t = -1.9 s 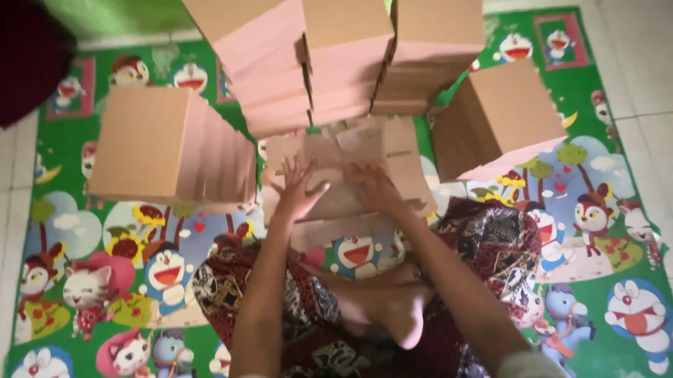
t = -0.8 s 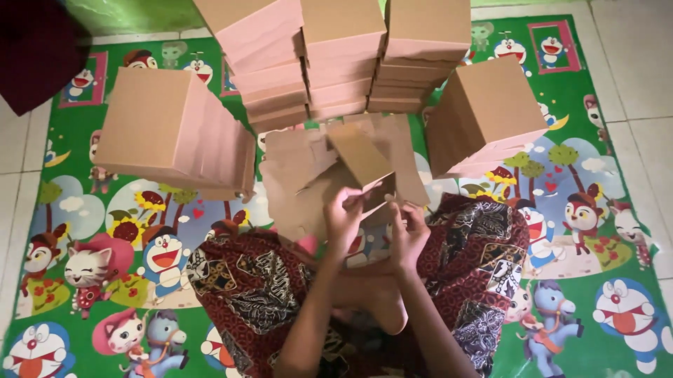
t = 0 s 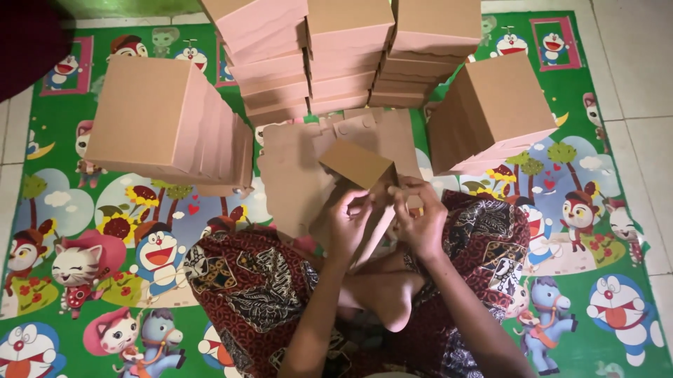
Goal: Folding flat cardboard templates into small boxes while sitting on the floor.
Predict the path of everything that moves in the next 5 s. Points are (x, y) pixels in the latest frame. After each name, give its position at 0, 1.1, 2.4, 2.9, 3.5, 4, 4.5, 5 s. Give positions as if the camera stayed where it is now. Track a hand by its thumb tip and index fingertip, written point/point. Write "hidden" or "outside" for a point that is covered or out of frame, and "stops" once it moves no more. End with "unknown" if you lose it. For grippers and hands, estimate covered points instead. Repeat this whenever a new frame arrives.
brown cardboard box template: (352, 197) (344, 200) (324, 206) (327, 196) (328, 189) (328, 184) stops
left hand: (373, 200)/(370, 193) (385, 207)/(374, 191) (389, 223)/(384, 234) (389, 214)/(386, 210) (404, 191)/(400, 179) (387, 205)/(388, 189) (396, 194)/(391, 201) (387, 195)/(380, 204)
right hand: (393, 194)/(391, 193) (392, 206)/(394, 201) (403, 216)/(402, 210) (403, 179)/(399, 179) (410, 198)/(407, 181) (405, 211)/(402, 205) (392, 194)/(391, 189) (392, 188)/(392, 184)

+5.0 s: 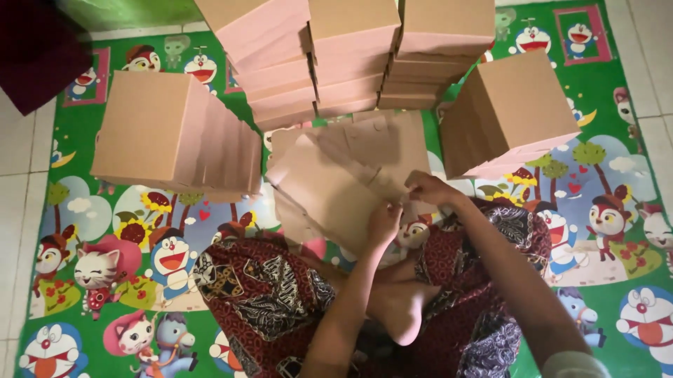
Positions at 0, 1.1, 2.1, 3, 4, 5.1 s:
brown cardboard box template: (336, 189) (338, 183) (339, 186) (342, 189) (343, 173) (338, 182)
left hand: (401, 204)/(395, 212) (408, 207)/(400, 204) (363, 258)/(365, 232) (353, 163)/(346, 172) (376, 188)/(366, 178) (368, 193)/(367, 191)
right hand: (406, 196)/(406, 191) (405, 202)/(406, 201) (405, 205)/(407, 206) (383, 185)/(385, 186) (380, 183)/(380, 181) (374, 194)/(376, 191)

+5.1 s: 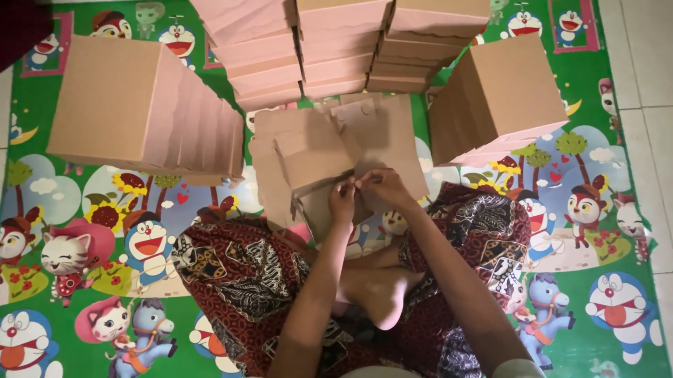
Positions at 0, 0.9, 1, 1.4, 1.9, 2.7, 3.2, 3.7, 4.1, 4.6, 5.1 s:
brown cardboard box template: (323, 173) (339, 190) (340, 189) (340, 182) (335, 180) (338, 174) (339, 172) (336, 174) (335, 183) (337, 183) (333, 179)
left hand: (353, 184)/(351, 182) (295, 221)/(305, 201) (312, 224)/(325, 206) (347, 218)/(338, 215) (337, 213)/(332, 215) (353, 201)/(356, 195) (357, 198)/(359, 187) (357, 197)/(357, 179) (363, 202)/(364, 192) (368, 191)/(371, 194) (366, 193)/(368, 198)
right hand: (360, 185)/(361, 183) (362, 169)/(366, 169) (355, 168)/(359, 158) (367, 222)/(371, 227) (369, 220)/(373, 218) (372, 204)/(374, 202) (374, 203)/(373, 197) (374, 197)/(374, 193) (379, 192)/(379, 189) (389, 179)/(383, 178) (387, 180)/(387, 186)

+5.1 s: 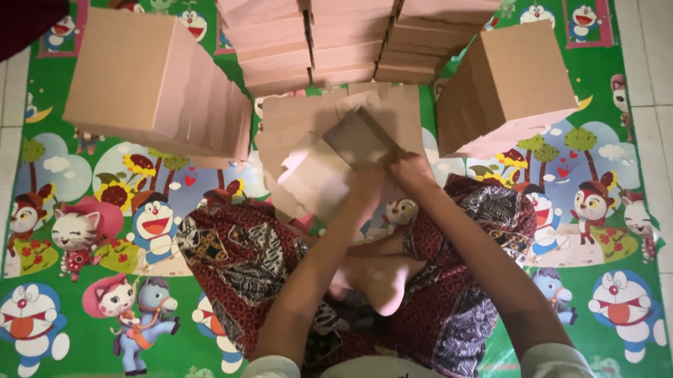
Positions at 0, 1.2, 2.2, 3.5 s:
left hand: (374, 178)/(375, 183) (351, 218)/(347, 215) (362, 221)/(360, 213) (361, 218)/(357, 223)
right hand: (396, 165)/(395, 171) (364, 212)/(369, 208) (363, 222)/(367, 214) (375, 226)/(377, 214)

